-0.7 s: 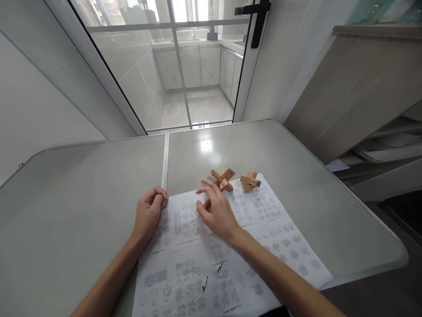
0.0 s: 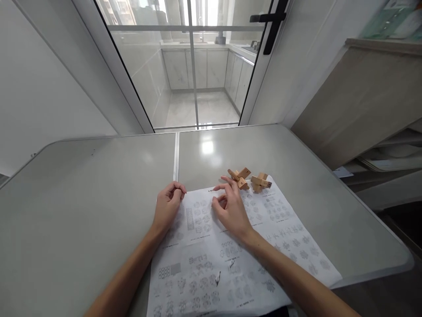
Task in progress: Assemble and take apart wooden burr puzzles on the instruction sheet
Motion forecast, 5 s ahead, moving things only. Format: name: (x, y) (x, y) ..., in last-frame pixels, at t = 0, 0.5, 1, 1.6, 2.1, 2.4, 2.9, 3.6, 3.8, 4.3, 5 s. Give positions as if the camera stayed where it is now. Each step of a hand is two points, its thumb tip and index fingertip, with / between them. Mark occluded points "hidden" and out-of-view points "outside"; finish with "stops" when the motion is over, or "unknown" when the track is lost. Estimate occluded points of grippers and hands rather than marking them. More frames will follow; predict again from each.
pale wooden burr puzzle: (260, 183) (260, 183) (260, 183) (260, 183) (260, 183) (260, 183) (260, 183) (260, 183) (260, 183) (264, 181) (244, 207)
left hand: (180, 194)/(184, 197) (180, 195)/(184, 197) (183, 194)/(187, 196) (184, 193)/(189, 196) (184, 193)/(189, 197) (184, 193)/(189, 197) (185, 194)/(189, 198) (185, 194)/(189, 198) (185, 194)/(189, 199) (185, 194)/(189, 199) (198, 205)/(204, 208)
right hand: (216, 199)/(214, 194) (214, 200)/(213, 198) (213, 202)/(209, 202) (212, 206)/(208, 205) (212, 205)/(209, 212) (215, 201)/(212, 210) (249, 177)/(242, 181) (260, 171)/(260, 166) (258, 171)/(259, 167) (268, 168)/(265, 166) (245, 185)/(240, 191)

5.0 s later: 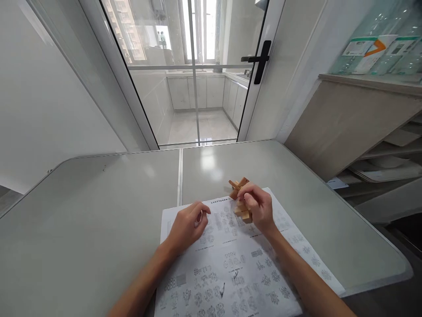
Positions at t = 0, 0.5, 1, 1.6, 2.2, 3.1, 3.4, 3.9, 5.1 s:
pale wooden burr puzzle: (243, 211) (225, 228) (211, 207) (210, 206) (206, 211) (205, 214) (203, 215) (204, 213) (210, 211)
left hand: (203, 214)/(209, 217) (223, 233)/(218, 234) (209, 212)/(208, 215) (208, 208)/(206, 211) (217, 221)/(210, 203) (215, 222)/(210, 208) (214, 221)/(212, 211) (210, 214)/(211, 206) (214, 217)/(215, 202)
right hand: (245, 195)/(241, 200) (227, 209)/(222, 216) (227, 199)/(222, 200) (220, 201)/(218, 202) (218, 203)/(218, 208) (218, 207)/(218, 212) (218, 211)/(217, 213) (218, 212)/(215, 210) (212, 220)/(210, 202)

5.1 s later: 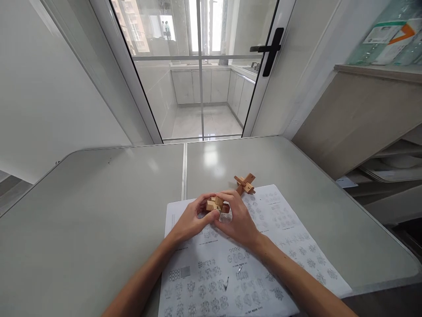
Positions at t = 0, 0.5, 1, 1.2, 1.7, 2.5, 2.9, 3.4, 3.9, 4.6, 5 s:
left hand: (218, 212)/(219, 197) (217, 211)/(218, 200) (216, 210)/(217, 204) (216, 209)/(216, 202) (215, 206)/(215, 201) (214, 206)/(215, 201) (213, 206)/(214, 201) (212, 205)/(214, 202) (213, 203)/(214, 202) (212, 201)/(213, 200) (209, 198)/(209, 198)

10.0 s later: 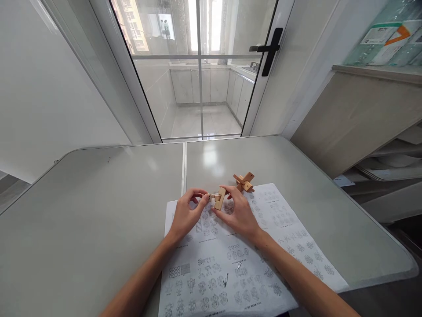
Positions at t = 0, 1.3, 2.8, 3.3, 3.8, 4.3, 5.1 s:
pale wooden burr puzzle: (218, 198) (214, 195) (215, 193) (215, 193) (215, 193) (215, 198) (213, 205)
right hand: (215, 207)/(219, 188) (215, 208)/(216, 185) (216, 203)/(217, 200) (220, 200)/(218, 198) (219, 199)/(218, 197) (220, 199)/(218, 194) (218, 208)/(211, 203)

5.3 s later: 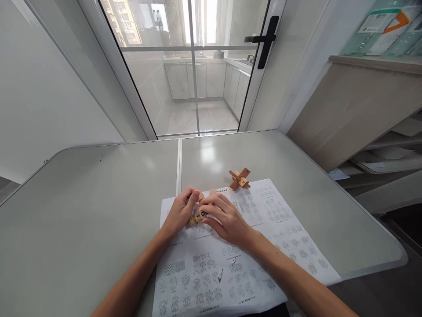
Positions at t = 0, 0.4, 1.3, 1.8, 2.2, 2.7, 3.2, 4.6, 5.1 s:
pale wooden burr puzzle: (200, 212) (209, 201) (209, 205) (209, 207) stops
left hand: (199, 190)/(200, 202) (194, 187)/(197, 199) (204, 198)/(205, 194) (204, 199)/(205, 195) (204, 199)/(205, 195) (204, 199)/(205, 195) (204, 199)/(205, 195) (218, 220)/(216, 199) (214, 215)/(216, 196)
right hand: (206, 215)/(200, 212) (224, 190)/(222, 198) (220, 190)/(217, 200) (215, 196)/(215, 203) (212, 201)/(214, 203) (213, 201)/(213, 202) (213, 200)/(214, 203) (216, 197)/(213, 201) (216, 197)/(213, 199)

